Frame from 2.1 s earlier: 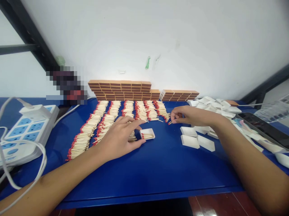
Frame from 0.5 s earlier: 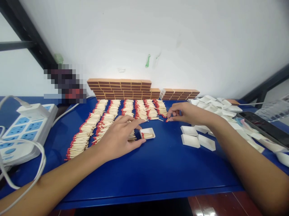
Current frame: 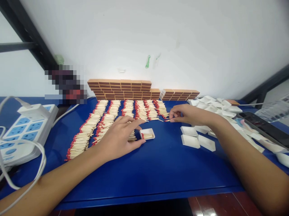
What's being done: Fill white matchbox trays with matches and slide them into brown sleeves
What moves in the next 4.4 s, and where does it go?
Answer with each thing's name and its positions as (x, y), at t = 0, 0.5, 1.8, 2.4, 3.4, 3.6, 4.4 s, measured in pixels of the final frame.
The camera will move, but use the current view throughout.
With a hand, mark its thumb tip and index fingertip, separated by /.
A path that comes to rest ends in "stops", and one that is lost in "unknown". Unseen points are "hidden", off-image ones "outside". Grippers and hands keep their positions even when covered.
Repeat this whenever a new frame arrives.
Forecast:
red-tipped match: (168, 121) (168, 122) (146, 133) hidden hidden hidden hidden
red-tipped match: hidden hidden hidden (166, 120) (162, 122) (151, 131) hidden
right hand: (168, 122)/(172, 121) (168, 121)/(172, 121) (149, 133)/(150, 135) (169, 121)/(171, 122) (164, 121)/(168, 123) (155, 129)/(158, 132) (162, 121)/(165, 123)

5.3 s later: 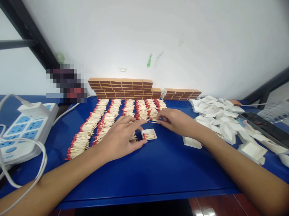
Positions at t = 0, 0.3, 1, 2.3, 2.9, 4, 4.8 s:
right hand: (159, 121)/(159, 122) (158, 121)/(160, 124) (156, 126)/(160, 128) (157, 123)/(152, 122) (155, 124)/(152, 127) (154, 123)/(158, 126) (162, 121)/(166, 124)

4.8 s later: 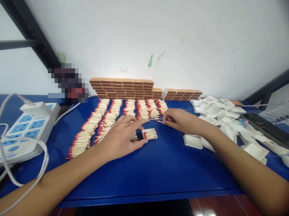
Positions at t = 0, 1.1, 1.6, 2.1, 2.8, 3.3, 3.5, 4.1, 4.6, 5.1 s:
red-tipped match: (159, 122) (157, 120) (153, 122) (151, 127) hidden hidden hidden hidden hidden hidden
red-tipped match: hidden hidden hidden hidden (145, 123) (152, 126) (149, 131) (151, 132) (150, 133) hidden
left hand: (145, 139)/(149, 122) (146, 140)/(149, 122) (146, 140)/(150, 123) (146, 140)/(149, 121) (147, 141)/(152, 118) (144, 138)/(149, 115) stops
right hand: (163, 122)/(167, 125) (162, 119)/(165, 122) (157, 122)/(158, 123) (155, 126)/(158, 129) (146, 122)/(153, 126) (155, 126)/(161, 129) (152, 129)/(155, 133) (154, 131)/(157, 133) (155, 130)/(157, 131) (169, 113)/(170, 113)

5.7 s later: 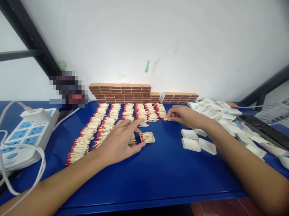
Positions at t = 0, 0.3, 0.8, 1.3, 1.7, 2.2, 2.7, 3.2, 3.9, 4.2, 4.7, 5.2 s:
red-tipped match: (166, 119) (165, 119) (151, 131) hidden hidden hidden hidden hidden hidden hidden hidden hidden
right hand: (168, 118)/(169, 120) (167, 118)/(169, 120) (154, 132)/(157, 135) (155, 132)/(157, 132) (153, 138)/(153, 139) (154, 137)/(153, 139) (154, 135)/(152, 137) (160, 122)/(160, 124) (168, 121)/(173, 122) (167, 121)/(169, 119) (167, 121)/(173, 121) (169, 122)/(174, 123)

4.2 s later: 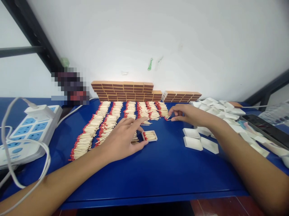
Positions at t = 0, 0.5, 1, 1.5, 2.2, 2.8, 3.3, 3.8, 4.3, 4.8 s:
red-tipped match: (169, 118) (169, 120) (170, 121) (167, 121) (150, 135) hidden hidden hidden hidden hidden
red-tipped match: hidden hidden hidden hidden hidden (168, 119) (167, 119) (165, 122) (150, 136) hidden
right hand: (169, 120)/(171, 118) (169, 120)/(174, 120) (171, 121)/(175, 121) (168, 123)/(172, 123) (155, 134)/(156, 137) (172, 118)/(174, 119) (169, 120)/(171, 119) (167, 121)/(170, 123) (155, 137)/(157, 139) (170, 115)/(171, 115)

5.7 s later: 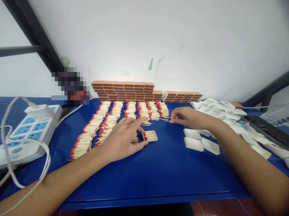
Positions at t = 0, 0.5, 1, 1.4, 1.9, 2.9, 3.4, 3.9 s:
red-tipped match: (167, 121) (165, 121) (163, 121) (149, 134) hidden hidden hidden hidden
red-tipped match: hidden hidden hidden hidden (166, 119) (166, 121) (150, 133) hidden
left hand: (146, 141)/(150, 120) (146, 141)/(150, 120) (146, 141)/(149, 119) (146, 142)/(150, 119) (146, 141)/(150, 120) (146, 141)/(149, 120) (146, 140)/(150, 118) (148, 141)/(148, 135)
right hand: (170, 121)/(175, 122) (168, 120)/(171, 123) (165, 120)/(169, 122) (153, 134)/(155, 137) (170, 118)/(171, 120) (170, 121)/(172, 123) (155, 132)/(157, 134) (168, 116)/(170, 119)

